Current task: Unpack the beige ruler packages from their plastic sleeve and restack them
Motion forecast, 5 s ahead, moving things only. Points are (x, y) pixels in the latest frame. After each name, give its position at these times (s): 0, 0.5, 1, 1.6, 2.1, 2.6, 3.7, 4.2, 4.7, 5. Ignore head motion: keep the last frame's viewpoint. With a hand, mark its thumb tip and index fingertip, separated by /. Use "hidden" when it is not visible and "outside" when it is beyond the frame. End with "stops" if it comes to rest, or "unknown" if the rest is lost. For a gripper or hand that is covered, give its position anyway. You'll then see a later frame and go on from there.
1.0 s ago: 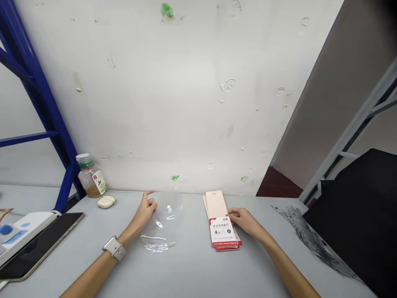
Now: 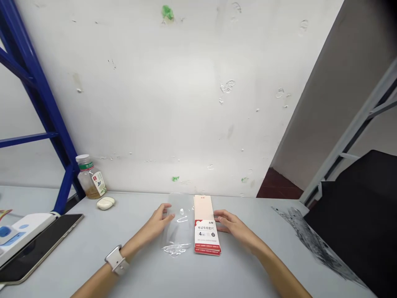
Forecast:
left hand: (174, 212)/(172, 207) (171, 219)/(174, 206) stops
right hand: (217, 215)/(211, 214) (211, 223)/(209, 208) unknown

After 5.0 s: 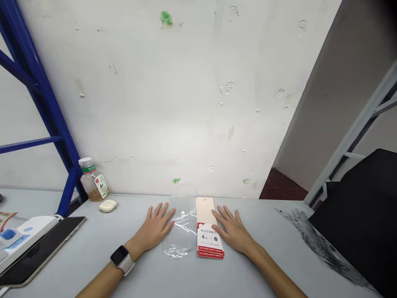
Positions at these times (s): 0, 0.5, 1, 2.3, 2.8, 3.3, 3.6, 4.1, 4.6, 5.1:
beige ruler package with red label: (207, 225) (207, 225) (209, 228) (199, 247) (187, 250) (187, 238) (162, 228) (148, 228) stops
beige ruler package with red label: hidden hidden hidden (208, 216) (208, 216) (208, 216) (208, 216) (208, 216) (212, 225) (205, 237)
clear plastic sleeve: (181, 227) (181, 227) (178, 231) (184, 246) (186, 250) (187, 242) (162, 233) (148, 231) stops
left hand: (173, 222)/(176, 209) (175, 221)/(178, 209) (181, 222)/(182, 222) (189, 234)/(193, 236) (193, 237)/(199, 233) (183, 218)/(179, 214) (161, 210)/(163, 204) (153, 207)/(155, 206) (181, 226)/(183, 226) (183, 224)/(187, 223)

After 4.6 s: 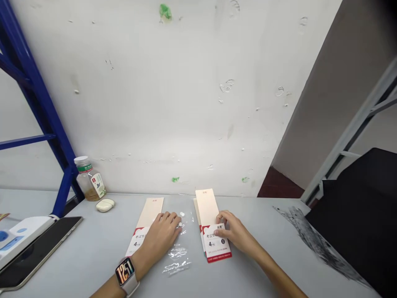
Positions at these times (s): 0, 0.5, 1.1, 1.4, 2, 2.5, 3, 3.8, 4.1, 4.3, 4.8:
beige ruler package with red label: (212, 225) (205, 237) (197, 237) (192, 239) (184, 242) (186, 236) (155, 223) (147, 228) (146, 222) stops
beige ruler package with red label: (198, 217) (198, 217) (198, 217) (198, 217) (198, 217) (198, 217) (198, 217) (210, 225) (214, 221) (210, 229) (205, 237)
clear plastic sleeve: (179, 234) (181, 237) (179, 242) (182, 242) (183, 244) (185, 239) (155, 228) (146, 232) (145, 225) stops
clear plastic sleeve: hidden hidden hidden hidden hidden hidden (179, 227) (179, 227) (179, 227) (178, 232) (182, 243)
left hand: (180, 225)/(181, 225) (182, 223)/(186, 222) (185, 227)/(189, 227) (187, 228)/(191, 227) (190, 230)/(194, 226) (178, 214)/(178, 211) (155, 199)/(155, 194) (159, 207)/(162, 199) (177, 225)/(182, 212) (181, 226)/(185, 215) (183, 224)/(184, 229)
right hand: (218, 232)/(219, 228) (210, 232)/(211, 216) (204, 237)/(203, 221) (199, 239)/(199, 221) (194, 241)/(194, 223) (194, 241)/(196, 218) (209, 228)/(206, 221) (219, 246)/(216, 227) (219, 228)/(220, 222) (215, 227)/(217, 208) (209, 234)/(210, 214)

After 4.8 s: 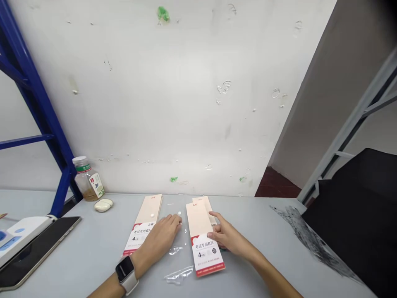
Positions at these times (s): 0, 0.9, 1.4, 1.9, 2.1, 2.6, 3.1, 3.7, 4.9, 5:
beige ruler package with red label: (203, 237) (186, 243) (180, 242) (187, 227) (185, 227) (150, 217) (146, 220) stops
beige ruler package with teal label: (206, 207) (206, 207) (206, 207) (206, 207) (206, 207) (206, 207) (206, 227) (209, 235) (179, 248) (179, 247)
clear plastic sleeve: (179, 243) (180, 247) (179, 245) (187, 230) (185, 231) (149, 221) (145, 223) stops
clear plastic sleeve: hidden hidden hidden hidden hidden (176, 226) (176, 226) (178, 235) (182, 250) (182, 249)
left hand: (181, 224)/(182, 229) (184, 230)/(184, 238) (187, 229)/(188, 236) (181, 218)/(176, 220) (181, 218)/(176, 219) (146, 203)/(147, 203) (153, 207)/(149, 208) (179, 226)/(181, 225) (189, 238)/(191, 243) (190, 236)/(190, 243)
right hand: (207, 234)/(208, 214) (194, 242)/(194, 225) (188, 244)/(192, 224) (196, 231)/(198, 220) (193, 233)/(193, 221) (207, 241)/(198, 228) (214, 262)/(208, 229) (216, 233)/(215, 231) (191, 242)/(191, 227) (191, 242)/(192, 225)

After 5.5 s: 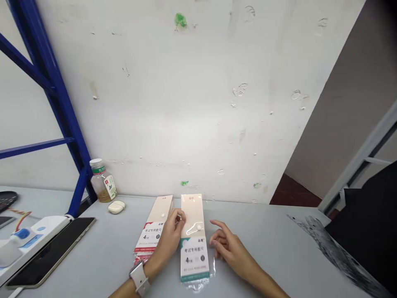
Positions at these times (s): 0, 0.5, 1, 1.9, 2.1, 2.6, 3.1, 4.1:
beige ruler package with red label: (156, 223) (156, 223) (166, 221) (189, 215) (188, 215) (193, 226) (200, 241) (200, 241)
beige ruler package with teal label: (194, 238) (159, 224) (201, 240) (199, 229) (200, 227) (199, 225) (204, 224) (204, 224)
clear plastic sleeve: (195, 242) (159, 227) (201, 243) (199, 233) (200, 230) (200, 228) (205, 228) (205, 228)
left hand: (186, 217)/(185, 221) (158, 206)/(157, 206) (202, 244)/(200, 234) (211, 271)/(209, 242) (212, 271)/(209, 238) (202, 237)/(198, 222) (182, 222)/(178, 207) (183, 234)/(185, 213)
right hand: (213, 239)/(209, 223) (219, 239)/(213, 232) (218, 246)/(212, 230) (216, 231)/(210, 220) (217, 229)/(213, 218) (215, 230)/(211, 219) (224, 227)/(224, 210) unknown

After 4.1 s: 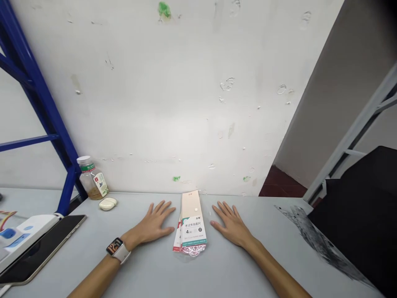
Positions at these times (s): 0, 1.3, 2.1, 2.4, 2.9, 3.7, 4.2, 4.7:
beige ruler package with teal label: (193, 218) (193, 218) (193, 218) (193, 218) (193, 218) (193, 218) (193, 222) (202, 224)

